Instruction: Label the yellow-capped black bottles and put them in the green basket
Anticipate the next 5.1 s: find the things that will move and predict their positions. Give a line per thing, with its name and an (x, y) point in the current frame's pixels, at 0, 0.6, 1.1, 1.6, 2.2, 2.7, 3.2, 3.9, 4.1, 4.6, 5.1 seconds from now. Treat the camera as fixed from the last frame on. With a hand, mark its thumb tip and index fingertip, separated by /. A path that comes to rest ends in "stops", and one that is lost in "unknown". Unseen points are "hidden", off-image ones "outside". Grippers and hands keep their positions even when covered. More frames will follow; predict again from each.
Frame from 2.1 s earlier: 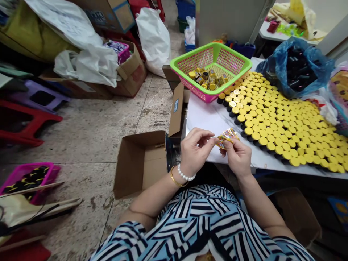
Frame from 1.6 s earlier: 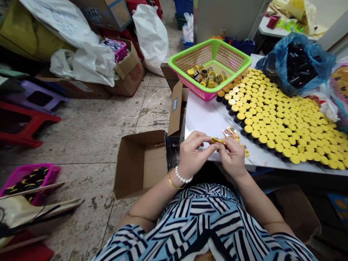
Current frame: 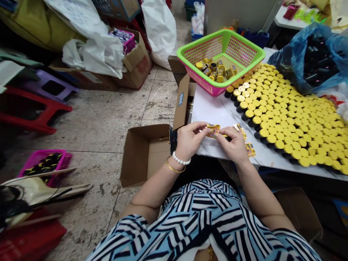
yellow printed sleeve label: (213, 130) (219, 131) (218, 137) (220, 146) (216, 136) (214, 138) (215, 138) (215, 137) (214, 138) (227, 174) (225, 205)
yellow-capped black bottle: hidden hidden hidden hidden (230, 139) (232, 140) (228, 140) (226, 138) (225, 140) (241, 183) (238, 210)
left hand: (210, 129)/(208, 124) (206, 128)/(211, 134) (209, 132)/(211, 138) (219, 145)/(214, 145) (215, 134)/(214, 135) (212, 139)/(210, 138) (215, 134)/(212, 137) (215, 132)/(213, 136) (215, 133)/(214, 139) (224, 175)/(222, 164) (236, 218)/(234, 191)
right hand: (217, 134)/(216, 134) (224, 133)/(223, 142) (225, 139)/(223, 146) (221, 147)/(216, 143) (237, 141)/(235, 132) (235, 142)/(236, 134) (229, 142)/(230, 134) (225, 145)/(229, 133) (223, 146)/(228, 135) (238, 188)/(249, 178) (238, 212)/(242, 212)

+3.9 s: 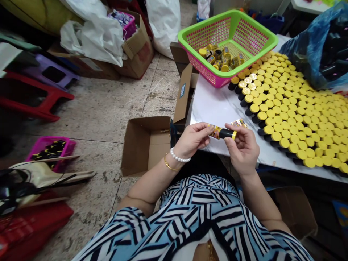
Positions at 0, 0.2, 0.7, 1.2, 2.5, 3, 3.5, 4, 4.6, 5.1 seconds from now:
yellow printed sleeve label: (215, 132) (214, 133) (226, 172) (222, 205) (238, 136) (234, 138) (229, 130) (234, 53) hidden hidden
yellow-capped black bottle: (227, 134) (225, 136) (241, 183) (235, 210) (242, 140) (236, 139) (229, 131) (234, 53) hidden hidden
left hand: (216, 126)/(213, 131) (216, 128)/(214, 134) (222, 174)/(221, 161) (232, 219)/(232, 190) (247, 141)/(242, 141) (240, 128)/(234, 141) (233, 113)/(237, 131) (227, 111)/(229, 112) (239, 129)/(240, 126) (217, 132)/(217, 125)
right hand: (225, 141)/(231, 128) (223, 142)/(230, 130) (236, 188)/(249, 179) (234, 213)/(239, 214) (242, 148)/(250, 138) (236, 144)/(238, 132) (233, 138)/(231, 126) (241, 61)/(238, 52) (245, 98)/(246, 95) (244, 100)/(243, 98)

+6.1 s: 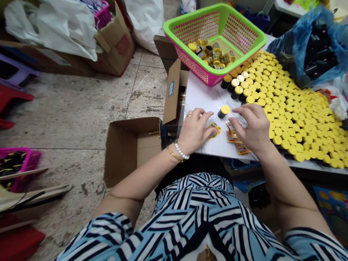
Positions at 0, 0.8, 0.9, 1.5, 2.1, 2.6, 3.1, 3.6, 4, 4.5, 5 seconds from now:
yellow printed sleeve label: (214, 130) (225, 128) (220, 125) (214, 133) (202, 128) (206, 123) (210, 125) (205, 131) (208, 132) (211, 133) (216, 131)
yellow-capped black bottle: (223, 112) (223, 112) (223, 112) (223, 112) (222, 113) (223, 124) (220, 125) (216, 134) stops
left hand: (215, 128)/(213, 121) (219, 128)/(224, 125) (217, 129)/(222, 118) (213, 138)/(213, 134) (201, 128)/(201, 127) (206, 122)/(204, 125) (208, 121)/(210, 124) (215, 142)/(217, 127) (217, 136)/(217, 127) (219, 132)/(217, 131) (220, 124)/(217, 133)
right hand: (231, 120)/(232, 112) (222, 135)/(220, 131) (222, 130)/(219, 135) (221, 136)/(218, 145) (221, 116)/(220, 108) (226, 125)/(226, 118) (219, 131)/(223, 121) (218, 140)/(220, 127) (220, 142)/(223, 130) (217, 144)/(219, 133) (220, 136)/(222, 130)

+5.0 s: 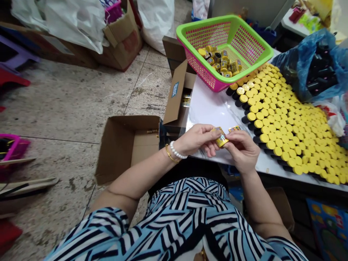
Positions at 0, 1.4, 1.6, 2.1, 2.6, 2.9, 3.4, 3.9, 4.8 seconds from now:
yellow printed sleeve label: (220, 138) (234, 121) (235, 122) (232, 117) (234, 56) hidden hidden hidden hidden
yellow-capped black bottle: (221, 139) (234, 121) (235, 122) (232, 117) (234, 56) hidden hidden hidden hidden
yellow-capped black bottle: hidden hidden hidden hidden hidden (249, 117) (238, 142) (233, 159) (228, 153)
left hand: (226, 132)/(220, 139) (221, 121)/(218, 118) (234, 128)/(239, 112) (233, 122)/(237, 110) (240, 48)/(239, 47) (237, 62)/(239, 57) (216, 135)/(217, 135) (216, 136)/(215, 135) (219, 143)/(209, 135)
right hand: (224, 143)/(227, 137) (251, 122)/(248, 115) (241, 125)/(242, 115) (237, 118)/(235, 112) (249, 118)/(249, 115) (252, 119)/(249, 115) (240, 144)/(235, 138) (226, 153)/(225, 153) (222, 144)/(222, 149)

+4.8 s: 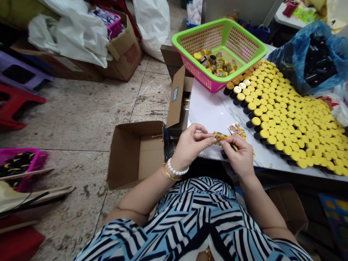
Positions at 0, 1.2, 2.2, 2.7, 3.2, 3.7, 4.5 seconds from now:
yellow printed sleeve label: (220, 136) (218, 136) (210, 133) (212, 129) (213, 129) (212, 129) (214, 134)
yellow-capped black bottle: (228, 150) (227, 149) (232, 138) (234, 132) (226, 131) (223, 134) (219, 138)
left hand: (218, 141)/(209, 134) (208, 134)/(202, 133) (211, 135)/(209, 134) (211, 128)/(209, 131) (212, 128)/(209, 131) (213, 132)/(209, 128) (218, 140)/(218, 133)
right hand: (222, 142)/(223, 147) (222, 139)/(223, 143) (217, 140)/(218, 142) (231, 137)/(235, 124) (226, 135)/(228, 122) (221, 139)/(226, 122) (218, 144)/(221, 132)

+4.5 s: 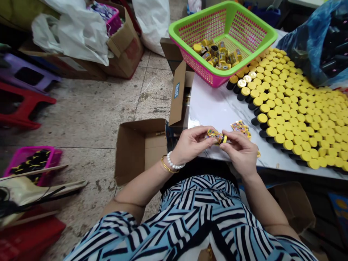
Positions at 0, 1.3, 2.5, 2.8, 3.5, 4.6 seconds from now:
yellow printed sleeve label: (214, 136) (221, 126) (218, 135) (219, 133) hidden hidden
yellow-capped black bottle: (221, 138) (225, 129) (218, 136) (219, 134) hidden hidden
yellow-capped black bottle: hidden hidden hidden hidden (268, 132) (264, 168)
left hand: (219, 141)/(220, 133) (228, 125)/(228, 122) (226, 123)/(224, 134) (223, 117)/(225, 126) (234, 129)/(232, 128) (235, 137)/(232, 136)
right hand: (220, 145)/(223, 132) (223, 135)/(225, 127) (224, 138)/(224, 133) (225, 138)/(225, 130) (263, 126)/(263, 124) (253, 158)/(251, 153)

